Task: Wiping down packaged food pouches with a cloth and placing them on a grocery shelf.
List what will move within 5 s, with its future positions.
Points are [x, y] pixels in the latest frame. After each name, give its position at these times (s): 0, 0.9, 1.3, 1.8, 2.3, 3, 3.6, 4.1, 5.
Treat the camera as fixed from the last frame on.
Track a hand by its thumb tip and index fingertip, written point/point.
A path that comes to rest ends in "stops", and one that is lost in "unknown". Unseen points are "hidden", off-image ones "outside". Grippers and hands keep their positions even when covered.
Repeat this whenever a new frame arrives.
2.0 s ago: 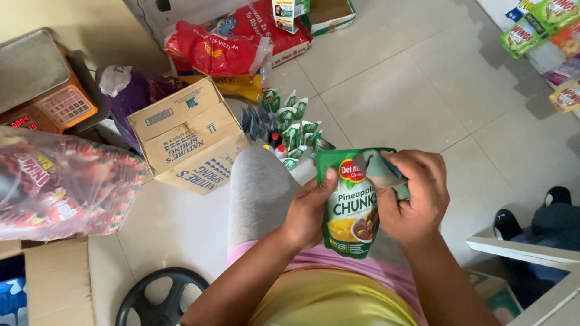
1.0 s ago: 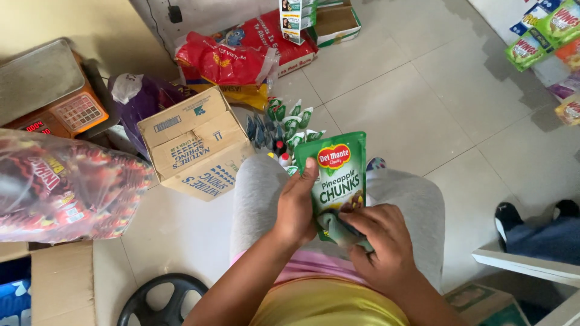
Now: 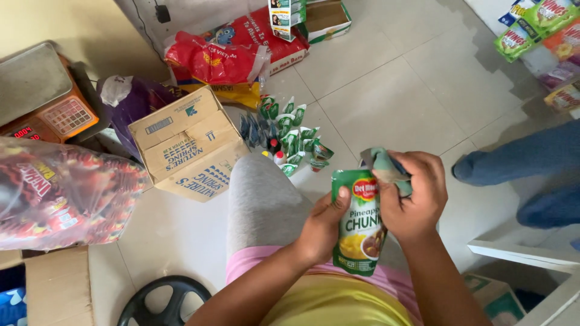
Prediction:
green Del Monte pineapple chunks pouch: [359, 222] [340, 195] [363, 226] [359, 218] [331, 174] [340, 165] [306, 159] [347, 177] [370, 197]
grey-green wiping cloth: [388, 169] [342, 221] [391, 176] [383, 175] [383, 207] [365, 210] [423, 181] [375, 200] [363, 218]
left hand: [339, 185]/[366, 188] [317, 169]/[341, 169] [351, 188]/[373, 190] [337, 181]/[361, 183] [291, 143]/[322, 137] [336, 176]/[332, 139] [296, 174]/[322, 135] [338, 215]/[357, 179] [349, 242]/[370, 190]
right hand: [379, 178]/[388, 159] [357, 224]/[356, 202] [382, 182]/[388, 161] [377, 186]/[383, 166] [394, 204]/[381, 185] [341, 221]/[368, 186] [409, 193]/[420, 167] [373, 206]/[379, 186] [368, 216]/[368, 195]

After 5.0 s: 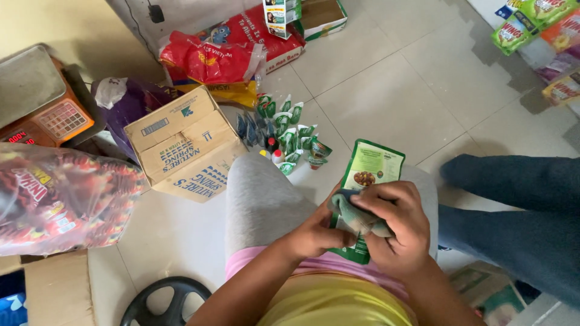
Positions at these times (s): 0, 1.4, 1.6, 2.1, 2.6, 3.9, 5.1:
green Del Monte pineapple chunks pouch: [366, 195] [355, 214] [358, 216] [360, 218] [360, 219] [367, 223] [359, 188]
grey-green wiping cloth: [359, 216] [377, 186] [369, 189] [378, 189] [384, 181] [374, 201] [396, 179]
left hand: [346, 241]/[366, 188] [345, 243]/[364, 184] [358, 247]/[372, 202] [355, 248]/[369, 193] [352, 252]/[369, 192] [355, 247]/[373, 192] [346, 181]/[357, 161]
right hand: [364, 214]/[363, 192] [387, 197]/[373, 176] [382, 199]/[367, 177] [385, 197]/[374, 175] [395, 190]/[380, 165] [390, 211]/[379, 185] [382, 187]/[399, 178]

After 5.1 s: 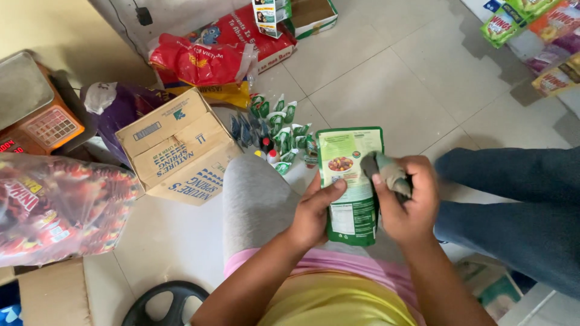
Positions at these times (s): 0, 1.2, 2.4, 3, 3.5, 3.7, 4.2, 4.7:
green Del Monte pineapple chunks pouch: [351, 185] [331, 181] [346, 202] [337, 187] [331, 183] [353, 204] [329, 181] [346, 201]
grey-green wiping cloth: [387, 174] [330, 235] [355, 209] [360, 199] [353, 224] [376, 184] [345, 223] [364, 188]
left hand: [337, 179]/[348, 158] [311, 158]/[330, 154] [332, 187]/[352, 169] [327, 202]/[335, 161] [323, 196]/[326, 157] [342, 219]/[354, 181] [320, 197]/[324, 159] [336, 214]/[345, 176]
right hand: [373, 183]/[391, 173] [350, 246]/[324, 235] [370, 221]/[348, 204] [368, 206]/[358, 184] [361, 227]/[353, 205] [378, 189]/[374, 170] [350, 228]/[345, 206] [373, 194]/[371, 173]

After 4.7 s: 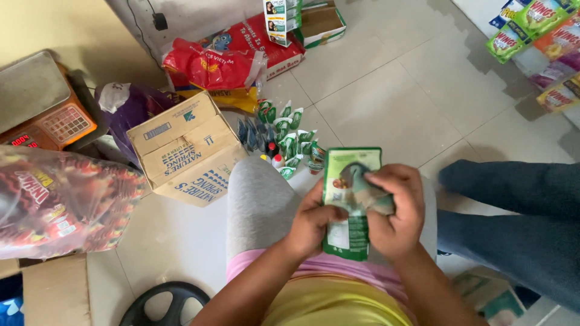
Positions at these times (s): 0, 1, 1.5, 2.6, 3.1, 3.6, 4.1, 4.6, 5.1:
green Del Monte pineapple chunks pouch: [349, 203] [344, 167] [334, 161] [353, 180] [325, 90] outside outside outside outside
grey-green wiping cloth: [367, 189] [383, 189] [333, 219] [381, 171] [400, 114] outside outside outside outside
left hand: [339, 215]/[349, 178] [332, 157]/[312, 132] [309, 161]/[335, 141] [333, 214]/[347, 165] [314, 102]/[316, 86] outside outside outside outside
right hand: [376, 196]/[375, 175] [352, 207]/[369, 172] [334, 226]/[340, 201] [370, 180]/[389, 166] [399, 116]/[402, 94] outside outside outside outside

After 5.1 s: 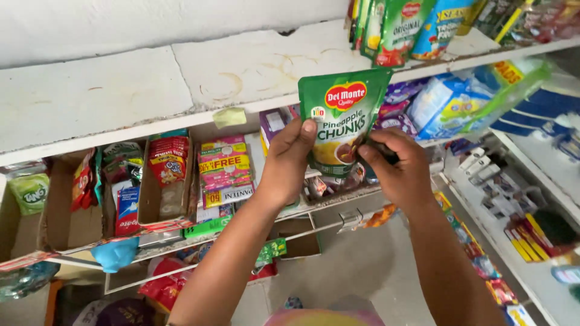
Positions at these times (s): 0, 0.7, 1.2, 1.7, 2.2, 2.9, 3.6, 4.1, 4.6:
green Del Monte pineapple chunks pouch: [342, 121] outside outside outside outside outside outside outside hidden
grey-green wiping cloth: [381, 153] [382, 72] [358, 49] [354, 64] [349, 63] [348, 64] [368, 73] [331, 188] [317, 307]
left hand: [312, 124]/[330, 123] outside outside outside outside outside [374, 85]/[355, 44] [316, 194]/[307, 175] [310, 320]/[290, 307]
right hand: [362, 151]/[369, 139] [370, 81]/[367, 37] [351, 52]/[347, 23] [346, 47]/[344, 29] [344, 48]/[343, 31] [344, 48]/[339, 31] [359, 51]/[358, 57] [334, 191]/[320, 164] [320, 294]/[299, 279]

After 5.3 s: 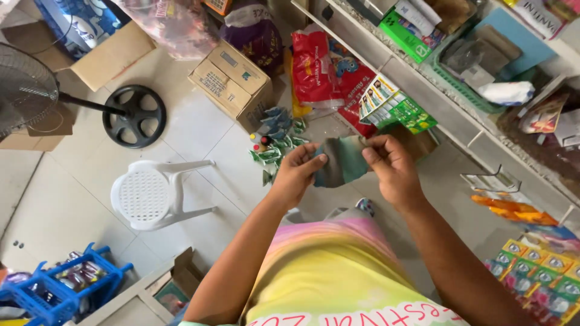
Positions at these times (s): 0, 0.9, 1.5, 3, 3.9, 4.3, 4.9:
grey-green wiping cloth: [342, 161] [276, 82] [263, 133] [275, 183] [282, 195] [281, 216] [280, 214]
small green and red food pouch: [269, 177] [269, 177] [269, 177] [269, 177] [269, 177] [285, 189] [279, 198]
left hand: [322, 154]/[323, 146] [265, 63]/[277, 54] [253, 104]/[269, 108] [271, 171]/[281, 175] [265, 193]/[276, 199] [278, 188]/[282, 189] [275, 195]/[277, 195]
right hand: [367, 151]/[366, 146] [283, 95]/[289, 84] [272, 146]/[284, 144] [280, 189]/[282, 187] [285, 202]/[284, 197] [284, 217]/[282, 221] [282, 213]/[284, 216]

